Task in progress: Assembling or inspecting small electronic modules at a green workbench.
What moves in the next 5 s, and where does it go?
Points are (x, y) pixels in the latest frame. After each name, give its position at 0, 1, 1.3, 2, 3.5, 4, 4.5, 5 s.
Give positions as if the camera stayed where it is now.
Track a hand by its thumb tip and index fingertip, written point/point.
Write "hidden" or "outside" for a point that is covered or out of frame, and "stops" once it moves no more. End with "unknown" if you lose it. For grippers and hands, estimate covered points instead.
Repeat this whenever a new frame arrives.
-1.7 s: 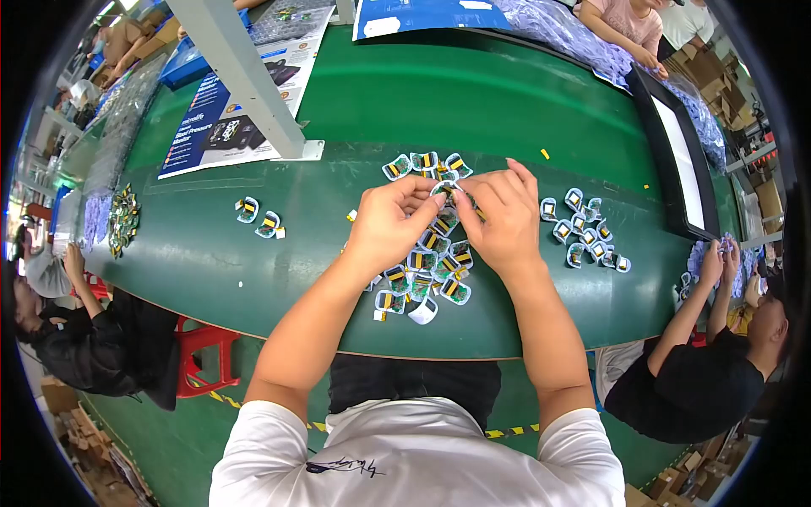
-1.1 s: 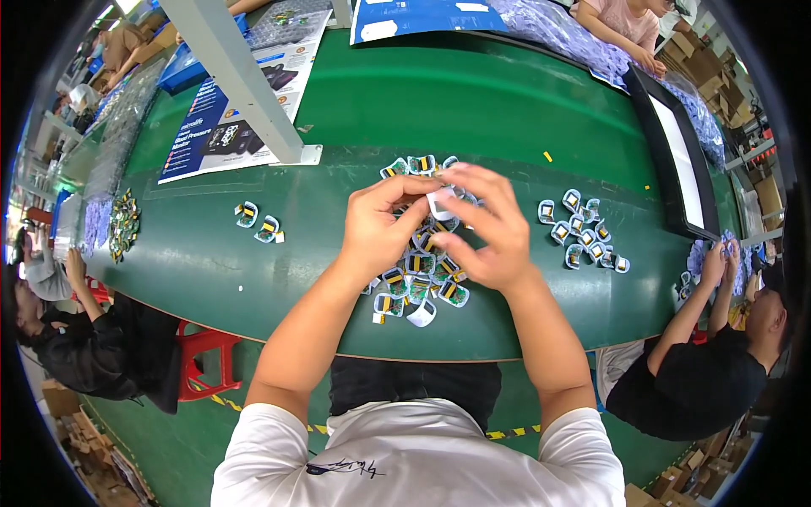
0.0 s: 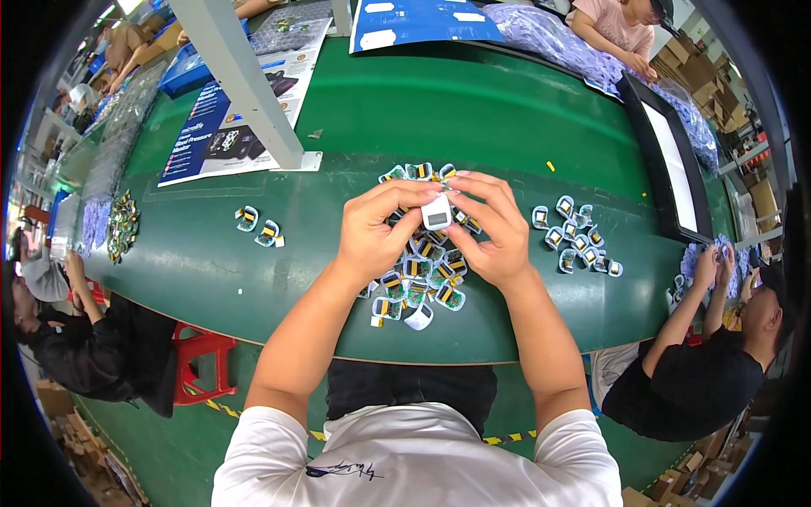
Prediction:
small white electronic module: (436, 212) (440, 219) (447, 225) (445, 227) (427, 193) (442, 213) (431, 201) (441, 213)
left hand: (421, 209)/(432, 198) (440, 218)/(447, 217) (433, 220)/(438, 209) (431, 227)/(436, 220) (415, 189)/(422, 181) (434, 208)/(440, 192) (423, 199)/(427, 184) (430, 210)/(438, 195)
right hand: (444, 227)/(450, 197) (450, 213)/(450, 205) (456, 214)/(455, 206) (449, 219)/(448, 214) (458, 201)/(455, 177) (453, 202)/(447, 215) (445, 222)/(438, 209) (454, 214)/(452, 204)

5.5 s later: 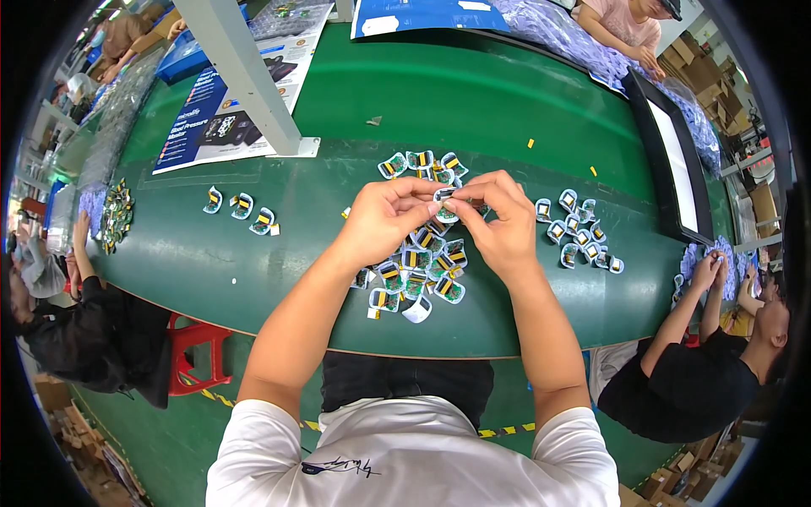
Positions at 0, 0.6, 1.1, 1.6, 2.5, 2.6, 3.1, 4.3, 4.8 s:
small white electronic module: (446, 205) (440, 193) (445, 194) (437, 181) (428, 176) (431, 175) (510, 205) (527, 211) (527, 211)
small white electronic module: (392, 165) (392, 165) (392, 165) (392, 165) hidden hidden hidden (434, 188) (439, 191)
left hand: (436, 207)/(443, 187) (431, 200)/(437, 180) (436, 204)/(442, 187) (423, 194)/(432, 178) (412, 182)/(414, 161) (414, 185)/(416, 160) (401, 168)/(401, 147) (428, 181)/(429, 164) (435, 196)/(430, 179)
right hand: (458, 203)/(459, 196) (450, 213)/(453, 193) (458, 202)/(459, 192) (435, 219)/(435, 186) (449, 210)/(450, 170) (466, 199)/(465, 165) (518, 205)/(525, 196) (443, 212)/(449, 192) (451, 204)/(457, 190)

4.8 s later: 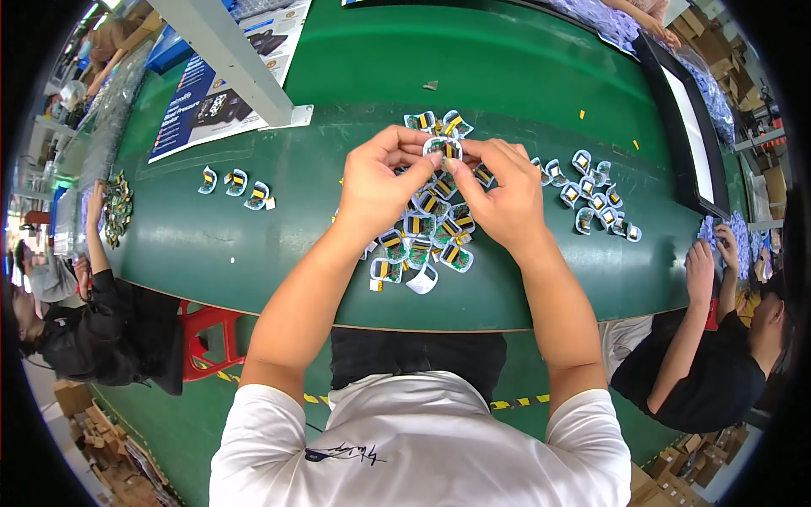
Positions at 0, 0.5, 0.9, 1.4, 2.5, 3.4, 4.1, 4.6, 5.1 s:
small white electronic module: (442, 152) (452, 167) (454, 160) (458, 158) (447, 167) (444, 168) (441, 159) stops
left hand: (438, 157)/(432, 139) (417, 130)/(436, 151) (440, 156)/(435, 147) (449, 177)/(444, 173) (428, 162)/(437, 149) (428, 163)/(437, 149) (438, 158)/(442, 157) (438, 160)/(442, 162) (428, 155)/(429, 162)
right hand: (455, 165)/(460, 149) (468, 167)/(467, 155) (471, 164)/(471, 151) (476, 157)/(476, 144) (451, 190)/(460, 144) (446, 191)/(457, 150) (464, 169)/(466, 140) (449, 182)/(444, 157) (446, 177)/(444, 145)

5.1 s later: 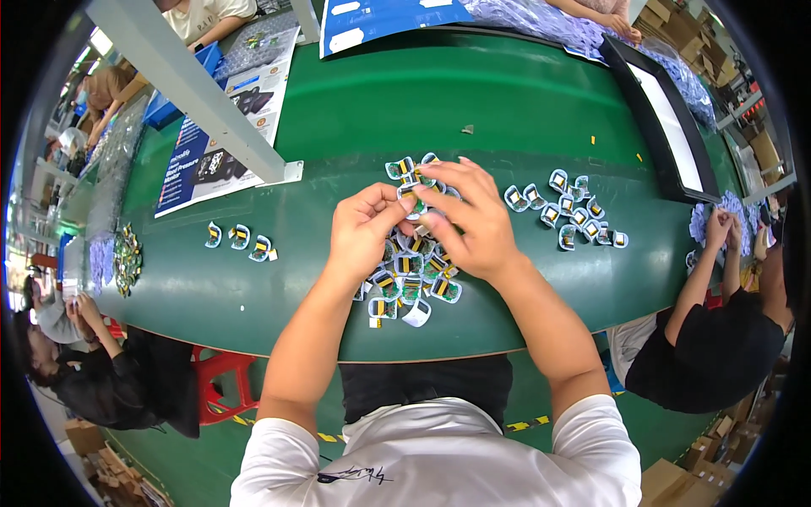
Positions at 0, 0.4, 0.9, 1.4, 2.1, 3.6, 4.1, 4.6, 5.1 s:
small white electronic module: (417, 203) (430, 214) (436, 217) (427, 217) (413, 212) (399, 187) (404, 189) (397, 189) (406, 192)
left hand: (408, 199)/(411, 205) (423, 213)/(427, 206) (414, 217)/(423, 206) (416, 216)/(418, 201) (405, 212)/(410, 198) (389, 186)/(394, 176) (396, 188)/(401, 176) (391, 187)/(396, 177) (400, 190)/(405, 177)
right hand: (427, 218)/(420, 189) (442, 208)/(444, 206) (444, 210)/(448, 208) (435, 214)/(436, 211) (446, 196)/(450, 190) (415, 224)/(412, 218) (427, 203)/(419, 193) (414, 223)/(401, 216) (421, 209)/(420, 198)

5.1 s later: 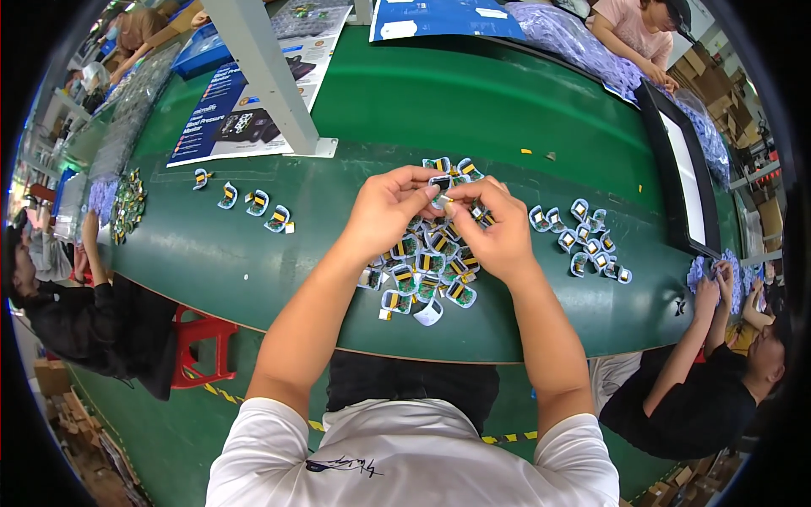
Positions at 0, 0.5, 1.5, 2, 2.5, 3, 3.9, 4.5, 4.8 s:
small white electronic module: (441, 191) (445, 197) (446, 195) (445, 196) (486, 174) (543, 214) stops
small white electronic module: hidden hidden hidden hidden (426, 198) (427, 196) (422, 198) (445, 183) (454, 185)
left hand: (434, 188)/(439, 177) (436, 196)/(444, 181) (440, 196)/(447, 185) (438, 196)/(445, 184) (417, 179)/(424, 168) (429, 201)/(418, 183) (415, 179)/(417, 169) (432, 185)/(427, 175) (448, 205)/(443, 188)
right hand: (453, 211)/(454, 200) (461, 202)/(460, 198) (468, 199)/(471, 192) (450, 216)/(453, 201) (488, 196)/(494, 182) (541, 228)/(547, 216) (426, 215)/(446, 200) (449, 204)/(461, 196) (470, 198)/(474, 188)

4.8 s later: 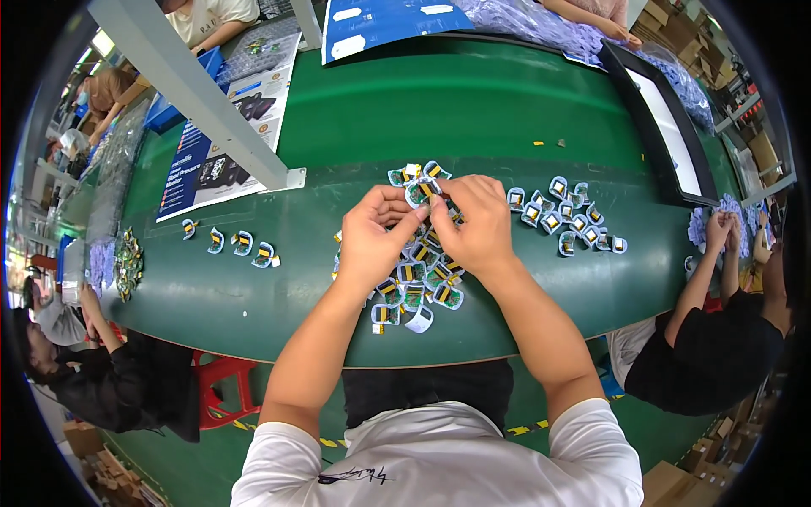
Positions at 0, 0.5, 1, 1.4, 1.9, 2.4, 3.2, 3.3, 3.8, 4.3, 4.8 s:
small white electronic module: (422, 191) (427, 210) (426, 213) (418, 216) (418, 218) (419, 218) (418, 203) (416, 202) (408, 203) (433, 220) (435, 224)
left hand: (421, 212)/(413, 196) (402, 198)/(422, 195) (414, 219)/(423, 209) (405, 211)/(419, 189) (404, 212)/(419, 191) (405, 212)/(421, 191) (413, 202)/(424, 200) (412, 201)/(423, 200) (406, 201)/(414, 199) (415, 213)/(421, 204) (414, 222)/(424, 212)
right hand: (439, 201)/(441, 190) (450, 212)/(442, 200) (431, 228)/(422, 209) (428, 231)/(428, 193) (424, 236)/(427, 197) (424, 236)/(428, 199) (431, 218)/(423, 197) (428, 221)/(421, 199) (422, 222)/(416, 196) (442, 209)/(441, 204) (442, 213)/(441, 211)

